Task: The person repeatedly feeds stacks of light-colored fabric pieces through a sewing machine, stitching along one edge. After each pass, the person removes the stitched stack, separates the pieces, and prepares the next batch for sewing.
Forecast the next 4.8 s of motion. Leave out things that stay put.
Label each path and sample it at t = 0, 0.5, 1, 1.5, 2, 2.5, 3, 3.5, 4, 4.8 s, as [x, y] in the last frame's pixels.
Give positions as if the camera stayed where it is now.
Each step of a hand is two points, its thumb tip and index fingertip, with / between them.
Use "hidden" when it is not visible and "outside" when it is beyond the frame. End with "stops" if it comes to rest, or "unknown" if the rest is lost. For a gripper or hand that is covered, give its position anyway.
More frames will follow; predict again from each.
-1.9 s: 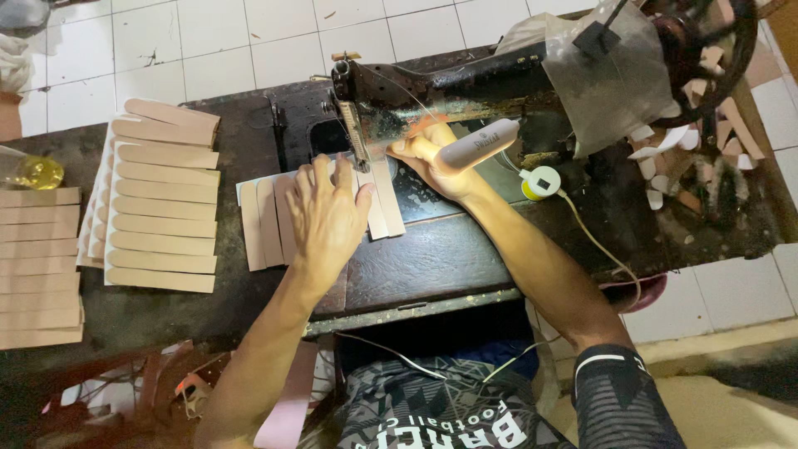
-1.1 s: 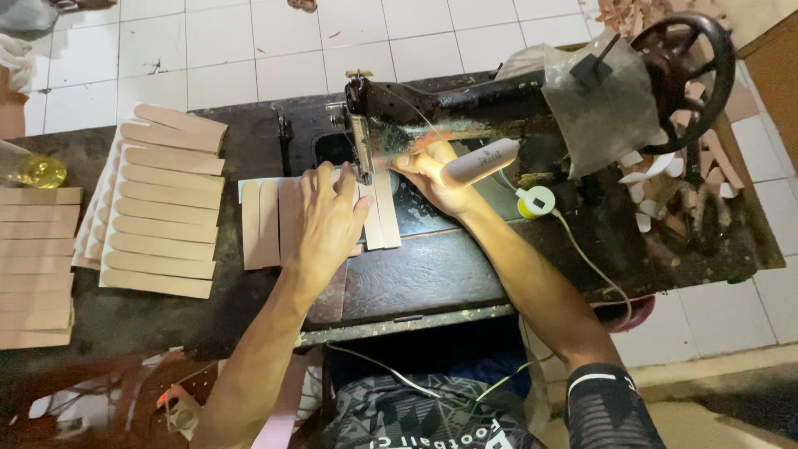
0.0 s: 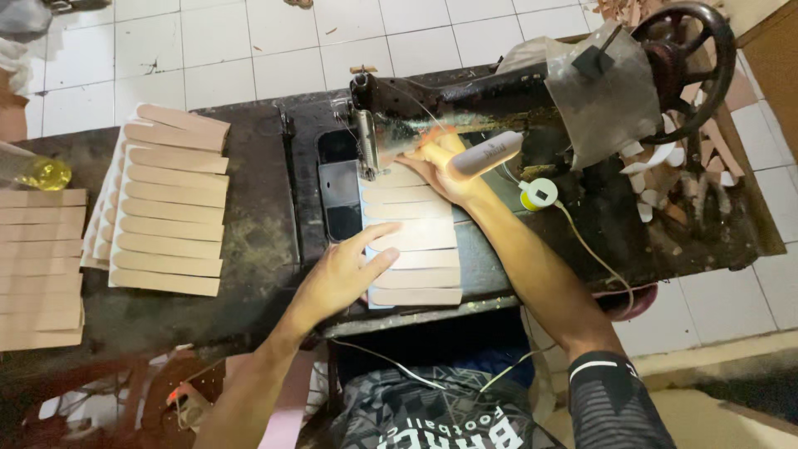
panel of beige strips on white backing: [413, 228] [409, 230] [406, 228] [409, 220] [409, 217] [409, 214] [407, 214] [405, 207] [406, 200] [392, 161]
left hand: [390, 260]/[393, 233] [368, 205]/[357, 162] [366, 205]/[359, 164] [369, 200]/[361, 161] [366, 196]/[362, 157] [369, 198]/[362, 161] [367, 196]/[360, 158] [364, 189]/[361, 160] [364, 187]/[363, 159] [349, 181]/[363, 158]
right hand: [414, 151]/[414, 148] [417, 154]/[399, 134] [414, 148]/[396, 140] [417, 154]/[400, 136] [411, 153]/[398, 135] [405, 150]/[392, 144] [409, 149]/[402, 150] [409, 157]/[415, 158] [409, 150]/[401, 154] [412, 150]/[413, 157]

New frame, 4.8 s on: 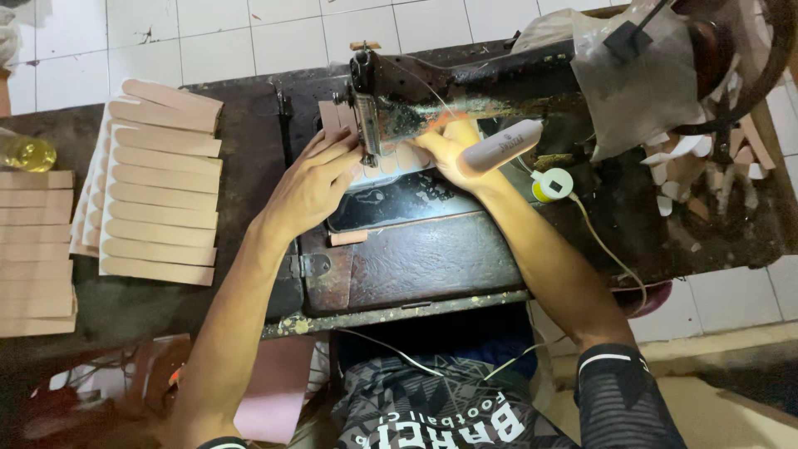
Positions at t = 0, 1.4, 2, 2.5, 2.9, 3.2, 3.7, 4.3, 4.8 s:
panel of beige strips on white backing: [397, 147] [341, 151] [332, 152] [327, 165] [322, 169] [334, 196] [345, 199] [348, 201] [353, 212]
left hand: [349, 169]/[365, 144] [380, 198]/[354, 171] [345, 97]/[329, 91] [319, 138]/[286, 76] [356, 186]/[359, 147] [376, 196]/[356, 152] [389, 192]/[354, 151] [390, 191]/[351, 156] [328, 192]/[315, 169]
right hand: [418, 135]/[419, 143] [413, 135]/[404, 148] [418, 138]/[401, 134] [413, 141]/[434, 155] [419, 142]/[404, 129] [416, 142]/[401, 135] [417, 143]/[405, 139] [418, 142]/[404, 132] [420, 144]/[409, 133]

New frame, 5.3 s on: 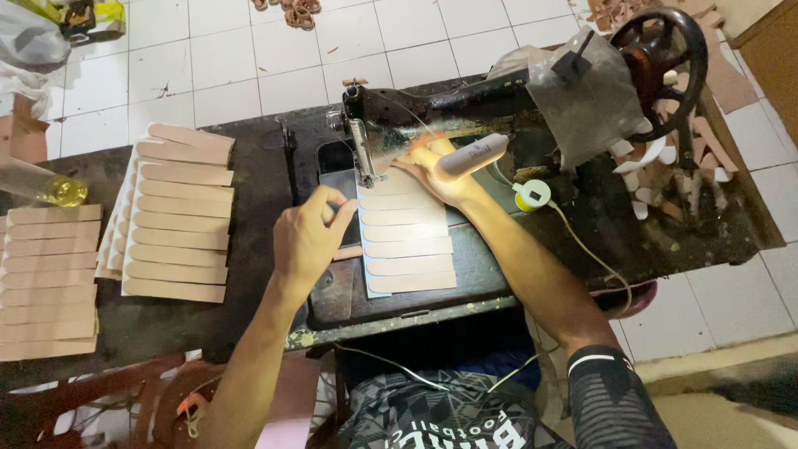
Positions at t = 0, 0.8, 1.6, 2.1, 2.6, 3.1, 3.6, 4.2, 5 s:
panel of beige strips on white backing: [404, 218] [407, 213] [404, 207] [404, 206] [404, 202] [402, 199] [402, 192] [383, 168] [371, 165]
left hand: [355, 211]/[345, 208] [373, 208]/[360, 168] [369, 203]/[362, 165] [368, 202]/[359, 166] [368, 200]/[359, 164] [365, 197]/[362, 164] [363, 190]/[362, 166] [361, 200]/[351, 192] [348, 185]/[356, 166]
right hand: [408, 157]/[406, 163] [405, 160]/[416, 172] [404, 157]/[391, 151] [403, 157]/[400, 161] [399, 155]/[391, 157] [405, 155]/[421, 169] [395, 158]/[404, 175] [405, 156]/[414, 174] [404, 158]/[420, 173]

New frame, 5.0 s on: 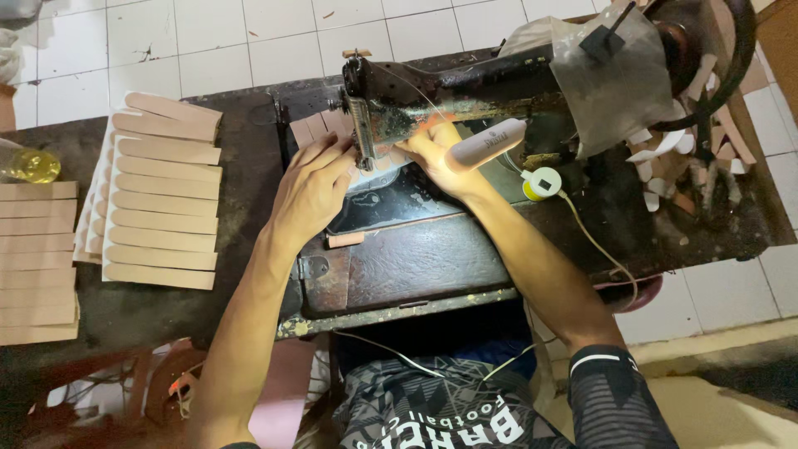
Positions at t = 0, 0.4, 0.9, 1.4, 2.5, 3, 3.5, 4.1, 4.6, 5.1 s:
panel of beige strips on white backing: [372, 147] [346, 145] [332, 158] [337, 168] [325, 176] [336, 185] [341, 193] [361, 202] [377, 197] [382, 195]
left hand: [347, 170]/[356, 148] [352, 174]/[352, 149] [371, 197]/[347, 169] [377, 199]/[346, 175] [342, 165]/[320, 100] [347, 175]/[348, 159] [347, 180]/[348, 161] [362, 192]/[354, 164] [377, 188]/[351, 164] [378, 187]/[353, 160]
right hand: [408, 140]/[424, 157] [406, 140]/[426, 156] [403, 140]/[422, 155] [403, 139]/[401, 151] [405, 139]/[398, 144] [405, 142]/[396, 143] [402, 142]/[397, 151] [406, 141]/[391, 137] [406, 145]/[394, 141] [404, 143]/[401, 150]

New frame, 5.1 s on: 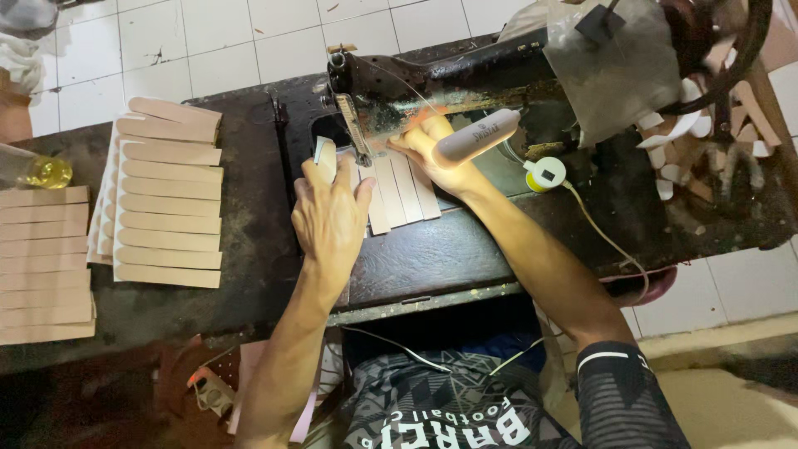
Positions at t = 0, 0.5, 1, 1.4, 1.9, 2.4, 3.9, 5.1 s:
panel of beige strips on white backing: [378, 192] [368, 191] [375, 191] [402, 187] [401, 182] [404, 176] [398, 170] [396, 169]
left hand: [373, 184]/[347, 157] [358, 188]/[352, 159] [366, 218]/[346, 175] [354, 198]/[351, 183] [365, 188]/[358, 147] [366, 184]/[360, 146] [358, 180]/[356, 144] [360, 173]/[354, 141]
right hand: [398, 138]/[396, 145] [399, 138]/[385, 131] [400, 137]/[420, 150] [401, 134]/[412, 142] [402, 133]/[399, 145] [403, 134]/[399, 139] [398, 130]/[395, 142] [401, 130]/[415, 148]

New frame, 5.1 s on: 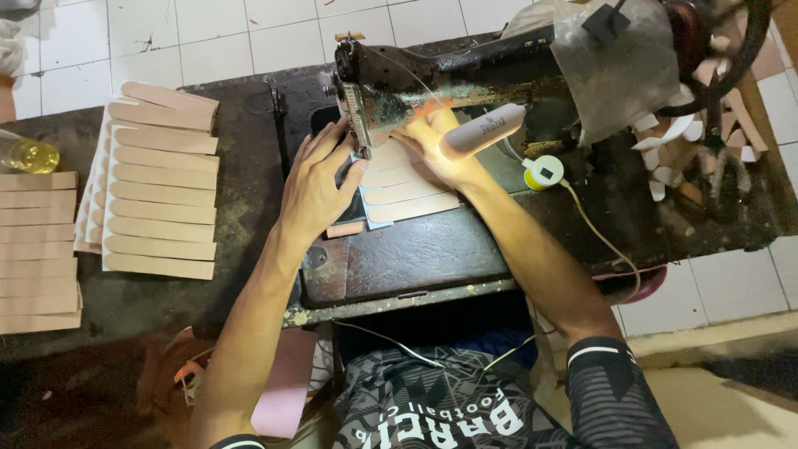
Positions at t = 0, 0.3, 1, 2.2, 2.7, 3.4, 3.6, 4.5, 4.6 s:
panel of beige strips on white backing: [398, 162] [384, 156] [350, 133] [332, 157] [344, 173] [346, 189] [347, 191] [370, 190] [372, 191]
left hand: [362, 165]/[357, 132] [366, 173]/[348, 145] [348, 161]/[357, 138] [369, 182]/[340, 156] [380, 194]/[349, 168] [345, 148]/[342, 120] [344, 151]/[340, 133] [374, 184]/[352, 147] [378, 184]/[352, 149]
right hand: [403, 124]/[417, 142] [407, 125]/[416, 142] [405, 127]/[423, 147] [404, 125]/[414, 141] [402, 124]/[413, 139] [402, 130]/[423, 146] [403, 129]/[416, 143] [405, 128]/[394, 128] [405, 128]/[393, 129]

